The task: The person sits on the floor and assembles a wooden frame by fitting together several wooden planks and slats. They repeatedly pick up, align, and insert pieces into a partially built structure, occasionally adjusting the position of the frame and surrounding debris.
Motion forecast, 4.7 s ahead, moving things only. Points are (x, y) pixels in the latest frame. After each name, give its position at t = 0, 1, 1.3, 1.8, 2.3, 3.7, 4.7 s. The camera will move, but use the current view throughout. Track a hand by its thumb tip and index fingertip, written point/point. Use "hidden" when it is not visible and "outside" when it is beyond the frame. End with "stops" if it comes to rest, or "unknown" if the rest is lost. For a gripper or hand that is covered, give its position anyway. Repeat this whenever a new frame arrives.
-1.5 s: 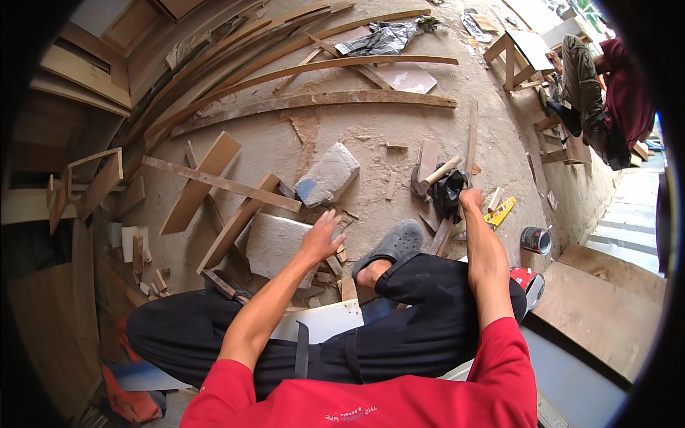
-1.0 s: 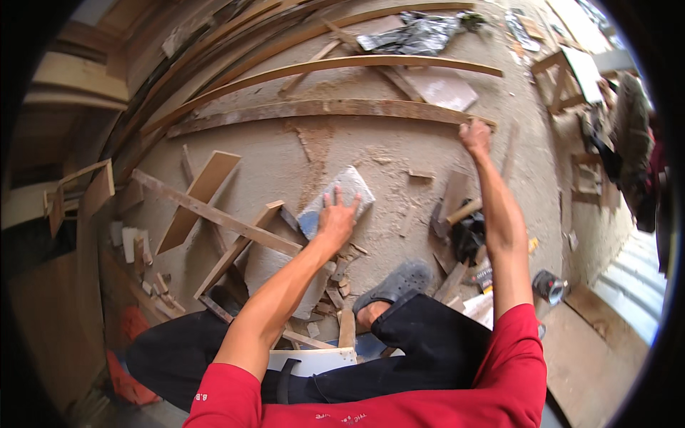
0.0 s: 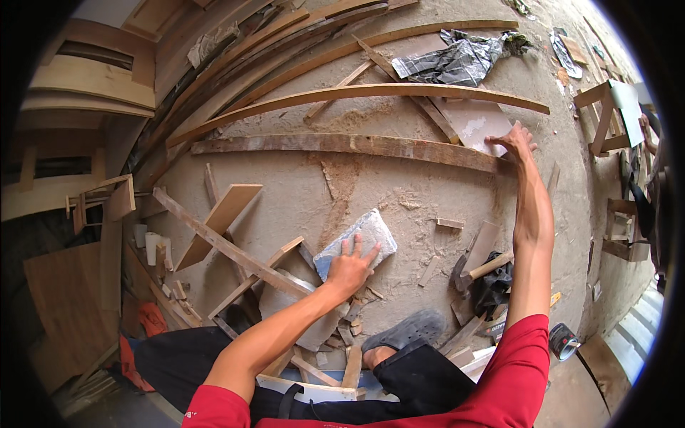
orange-brown rectangular plywood panel: (478, 125) (606, 311) (525, 386) (169, 327) (214, 302) (229, 300) (230, 273)
left hand: (372, 272)/(381, 244) (376, 273)/(373, 255) (336, 293)/(336, 282) (153, 296)/(190, 290) (193, 311)/(209, 310) (200, 315)/(214, 313) (193, 262)/(194, 255)
right hand: (499, 164)/(516, 164) (642, 283)/(640, 279) (627, 338)/(635, 322) (206, 371)/(186, 371) (267, 284)/(242, 271) (276, 297)/(283, 290) (283, 314)/(287, 302)

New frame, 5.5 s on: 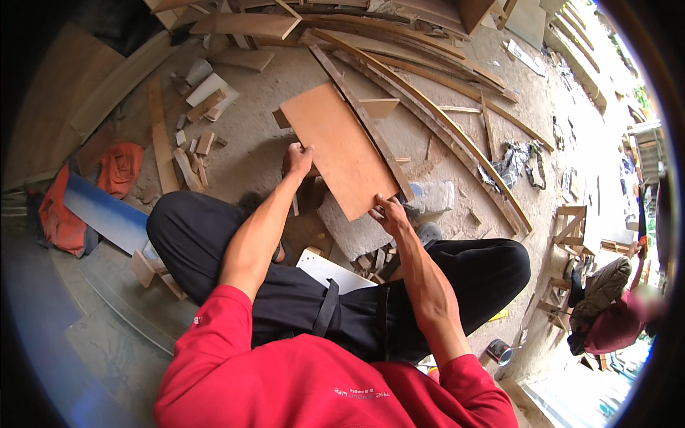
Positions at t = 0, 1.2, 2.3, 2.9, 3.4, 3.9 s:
orange-brown rectangular plywood panel: (339, 149) (289, 146) (258, 143) stops
left hand: (312, 146)/(304, 149) (267, 161)/(272, 163) (243, 187)/(237, 182) (263, 179)/(261, 176) (259, 201)/(263, 213) (254, 219)/(258, 229)
right hand: (380, 194)/(381, 197) (335, 173)/(335, 163) (275, 195)/(277, 198) (289, 177)/(288, 180) (274, 183)/(276, 184) (257, 204)/(261, 204)

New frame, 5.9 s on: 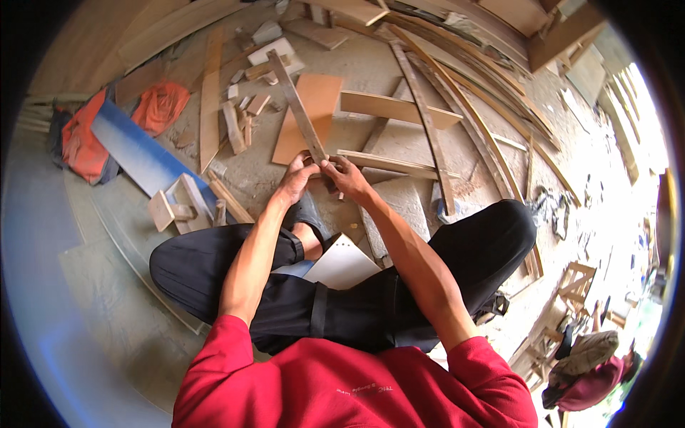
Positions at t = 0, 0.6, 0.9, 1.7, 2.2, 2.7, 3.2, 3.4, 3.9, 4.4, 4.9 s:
short dark wooden slat: (299, 110) (402, 144) (398, 148) (414, 146) (446, 141) (477, 168) (460, 170) (461, 171) (452, 162) (360, 136) (350, 136)
left hand: (319, 165)/(320, 153) (396, 192)/(392, 180) (370, 151)/(365, 146) (351, 141)/(344, 148) (334, 136)/(336, 150) (341, 159)/(340, 161) (346, 156)/(345, 164) (349, 155)/(346, 162) (343, 153)/(336, 153) (345, 137)/(348, 146) (351, 141)/(351, 143)
right hand: (327, 163)/(327, 164) (402, 195)/(395, 194) (395, 197)/(391, 198) (406, 192)/(411, 198) (425, 192)/(430, 198) (442, 197)/(443, 205) (433, 207)/(434, 214) (433, 207)/(435, 215) (423, 200)/(425, 209) (347, 184)/(359, 191) (334, 190)/(349, 194)

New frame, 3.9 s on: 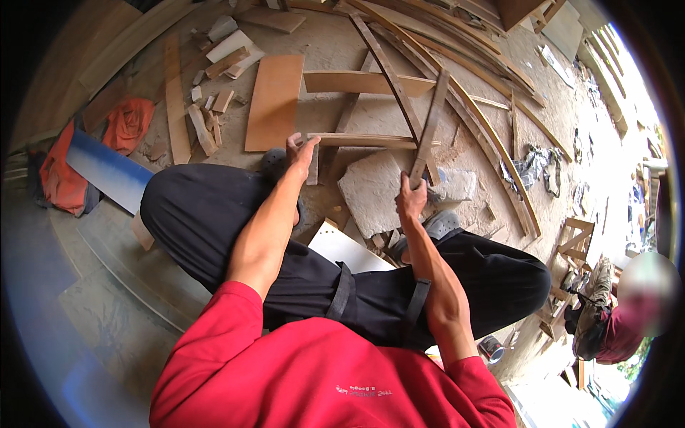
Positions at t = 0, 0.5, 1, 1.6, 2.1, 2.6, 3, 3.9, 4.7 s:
short dark wooden slat: (429, 128) (327, 117) (316, 119) (315, 122) (310, 119) (307, 121) (307, 121) (346, 121) (365, 123)
left hand: (313, 136)/(306, 137) (311, 120)/(317, 128) (318, 123)/(319, 125) (306, 125)/(304, 132) (318, 139)/(301, 136) (314, 138)/(298, 134) (309, 132)/(299, 135) (351, 133)/(336, 129) (371, 137)/(355, 135)
right hand: (403, 172)/(407, 181) (321, 168)/(335, 173) (309, 177)/(325, 178) (313, 178)/(319, 167) (310, 179)/(320, 167) (305, 184)/(317, 175) (306, 182)/(314, 172) (340, 179)/(347, 178) (354, 181)/(356, 186)

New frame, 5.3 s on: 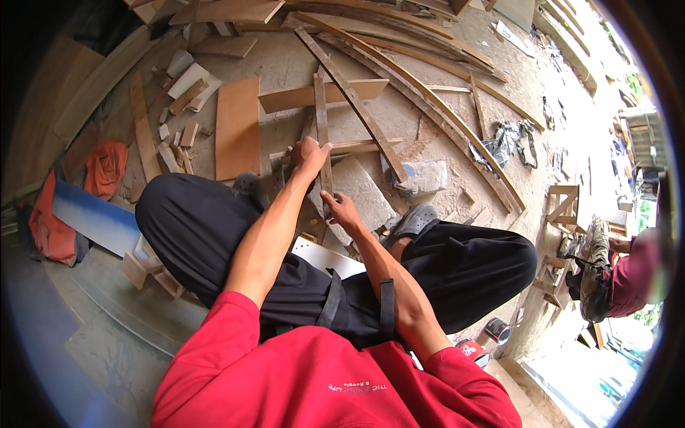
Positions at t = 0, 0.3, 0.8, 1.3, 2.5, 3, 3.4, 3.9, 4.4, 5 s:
short dark wooden slat: (322, 133) (323, 132) (323, 133) (352, 135) stops
left hand: (333, 147)/(317, 146) (333, 147)/(317, 147) (333, 147)/(320, 149) (360, 157)/(347, 144) (346, 118)/(343, 124) (351, 128)/(339, 128) stops
right hand: (323, 193)/(327, 201) (326, 193)/(330, 201) (328, 193)/(333, 202) (369, 193)/(381, 187) (386, 193)/(393, 179) (387, 190)/(395, 176) (385, 192)/(392, 177) (382, 192)/(390, 179) (378, 196)/(390, 196) (379, 193)/(391, 190)

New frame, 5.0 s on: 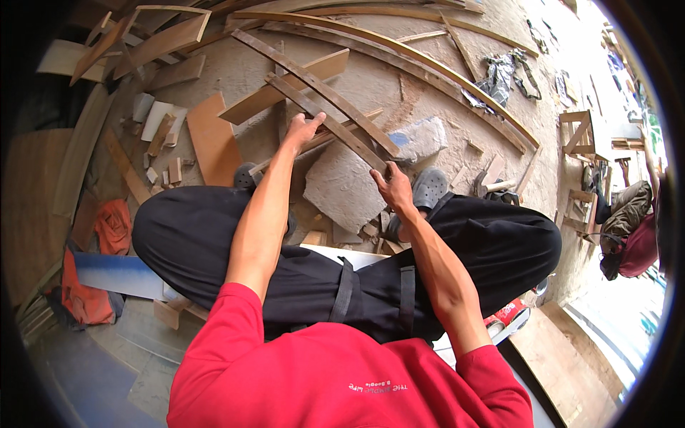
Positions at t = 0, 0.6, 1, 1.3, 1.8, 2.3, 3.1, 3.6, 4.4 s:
left hand: (326, 115)/(315, 119) (273, 79)/(262, 76) (269, 76)/(268, 74) (271, 77)/(271, 76) (274, 77)/(271, 80) (272, 77)/(268, 81) (268, 76)/(267, 80) (268, 76)/(262, 85) (331, 112)/(310, 124)

